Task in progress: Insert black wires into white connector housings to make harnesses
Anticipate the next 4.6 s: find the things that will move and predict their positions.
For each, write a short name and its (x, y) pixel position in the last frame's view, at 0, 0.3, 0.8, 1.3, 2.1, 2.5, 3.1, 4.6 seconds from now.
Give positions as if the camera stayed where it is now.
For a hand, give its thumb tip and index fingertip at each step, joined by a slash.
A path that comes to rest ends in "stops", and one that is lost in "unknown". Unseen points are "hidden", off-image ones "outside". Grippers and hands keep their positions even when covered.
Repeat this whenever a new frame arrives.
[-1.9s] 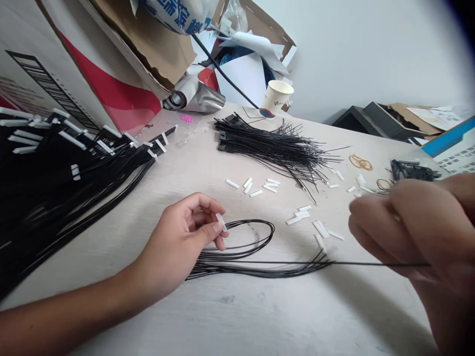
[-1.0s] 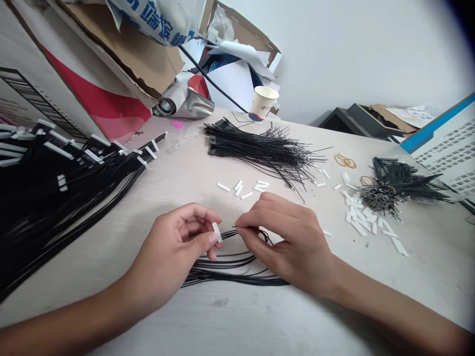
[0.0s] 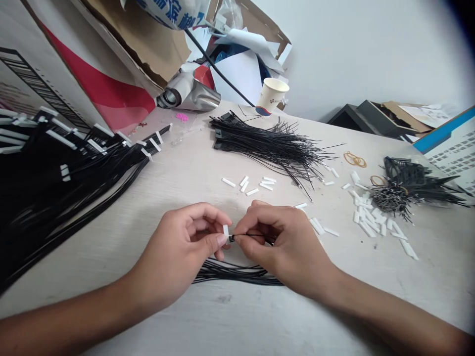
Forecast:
black wire harness with white connector housing: (226, 234) (228, 235) (230, 240) (217, 219) stops
left hand: (230, 234)/(232, 231) (231, 234)/(234, 231) (232, 239)/(234, 236) (221, 217)/(215, 211) stops
right hand: (241, 236)/(238, 244) (238, 240)/(238, 244) (227, 247)/(238, 246) (248, 247)/(241, 254) (233, 278)/(236, 296) (234, 283)/(237, 305) (237, 287)/(235, 301) (303, 237)/(301, 251)

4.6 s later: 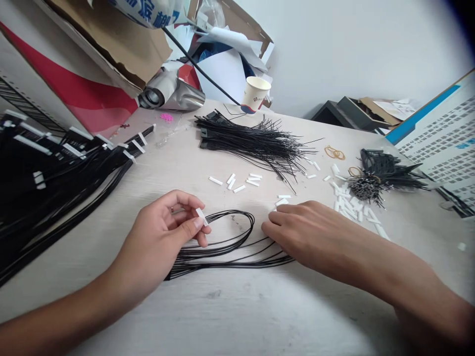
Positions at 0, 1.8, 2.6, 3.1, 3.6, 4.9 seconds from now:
black wire harness with white connector housing: (203, 218) (203, 220) (211, 229) (212, 233) (212, 235) (203, 222)
left hand: (205, 216)/(201, 211) (207, 217)/(202, 212) (216, 227)/(213, 220) (216, 230)/(216, 225) (217, 234)/(217, 229) (206, 220)/(200, 215)
right hand: (287, 230)/(285, 244) (446, 258)/(386, 263) (234, 221)/(231, 231) (229, 230)/(226, 237) (220, 233)/(221, 241) (228, 276)/(231, 288)

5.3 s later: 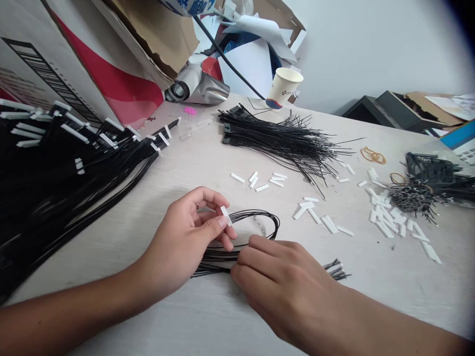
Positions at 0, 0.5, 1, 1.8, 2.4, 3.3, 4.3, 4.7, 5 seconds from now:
right hand: (248, 280)/(251, 297) (244, 281)/(228, 290) (249, 282)/(242, 293) (320, 289)/(316, 302) (315, 254)/(316, 270) (310, 257)/(312, 276) (312, 243)/(317, 259) (336, 229)/(333, 239) (332, 230)/(323, 236)

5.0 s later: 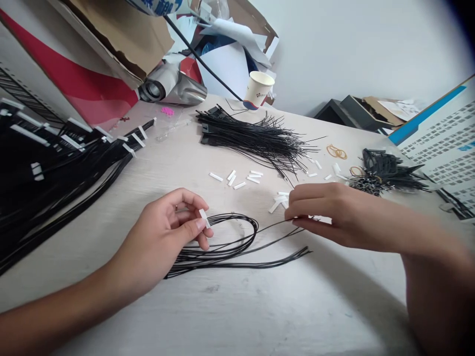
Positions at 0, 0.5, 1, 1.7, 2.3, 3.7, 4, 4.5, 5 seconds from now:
black wire harness with white connector housing: (206, 220) (205, 219) (205, 220) (211, 226) (213, 231) (214, 233) stops
left hand: (207, 216)/(204, 211) (208, 218)/(203, 213) (208, 217)/(205, 212) (213, 222)/(214, 218) (218, 229)/(218, 223) (218, 232)/(218, 225) (219, 231)/(219, 224) (220, 233)/(221, 227) (220, 234)/(221, 228)
right hand: (296, 222)/(290, 228) (328, 206)/(322, 204) (299, 208)/(296, 205) (241, 218)/(229, 228) (235, 226)/(224, 235) (237, 228)/(231, 236) (236, 228)/(228, 236) (226, 231)/(222, 238) (229, 233)/(227, 241)

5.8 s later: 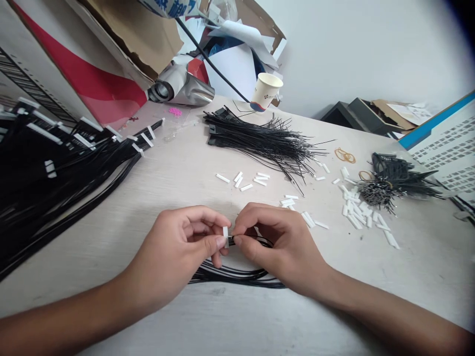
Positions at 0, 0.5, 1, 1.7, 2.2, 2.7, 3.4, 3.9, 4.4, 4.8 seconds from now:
black wire harness with white connector housing: (226, 237) (225, 238) (228, 239) (227, 242) (213, 219) (211, 219) (213, 221) (213, 220) (214, 222) (218, 223)
left hand: (230, 234)/(231, 230) (229, 236)/(231, 232) (232, 236)/(232, 231) (233, 239)/(231, 236) (217, 218)/(212, 211) (214, 218)/(211, 211) (217, 219)/(212, 215) (216, 219)/(212, 214) (218, 218)/(213, 213) (219, 222)/(217, 214)
right hand: (238, 238)/(238, 246) (237, 237)/(239, 245) (238, 243)/(241, 241) (230, 243)/(236, 248) (256, 237)/(255, 243) (236, 272)/(234, 282) (238, 261)/(238, 273) (279, 244)/(284, 259) (304, 203)/(299, 212) (271, 208)/(268, 204)

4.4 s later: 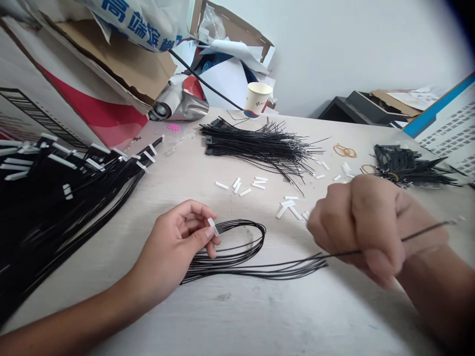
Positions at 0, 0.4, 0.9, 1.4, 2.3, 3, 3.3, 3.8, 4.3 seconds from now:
black wire harness with white connector housing: (214, 228) (216, 230) (223, 236) (223, 237) (218, 231) (213, 226) stops
left hand: (218, 225)/(213, 220) (219, 228)/(216, 221) (227, 235)/(225, 227) (225, 236)/(225, 229) (222, 229)/(221, 222) (214, 225)/(211, 221) stops
right hand: (294, 205)/(293, 213) (261, 212)/(261, 208) (245, 230)/(241, 242) (248, 234)/(245, 246) (251, 230)/(247, 235) (231, 274)/(230, 286) (232, 269)/(227, 281) (304, 320)/outside (281, 203)/(275, 187)

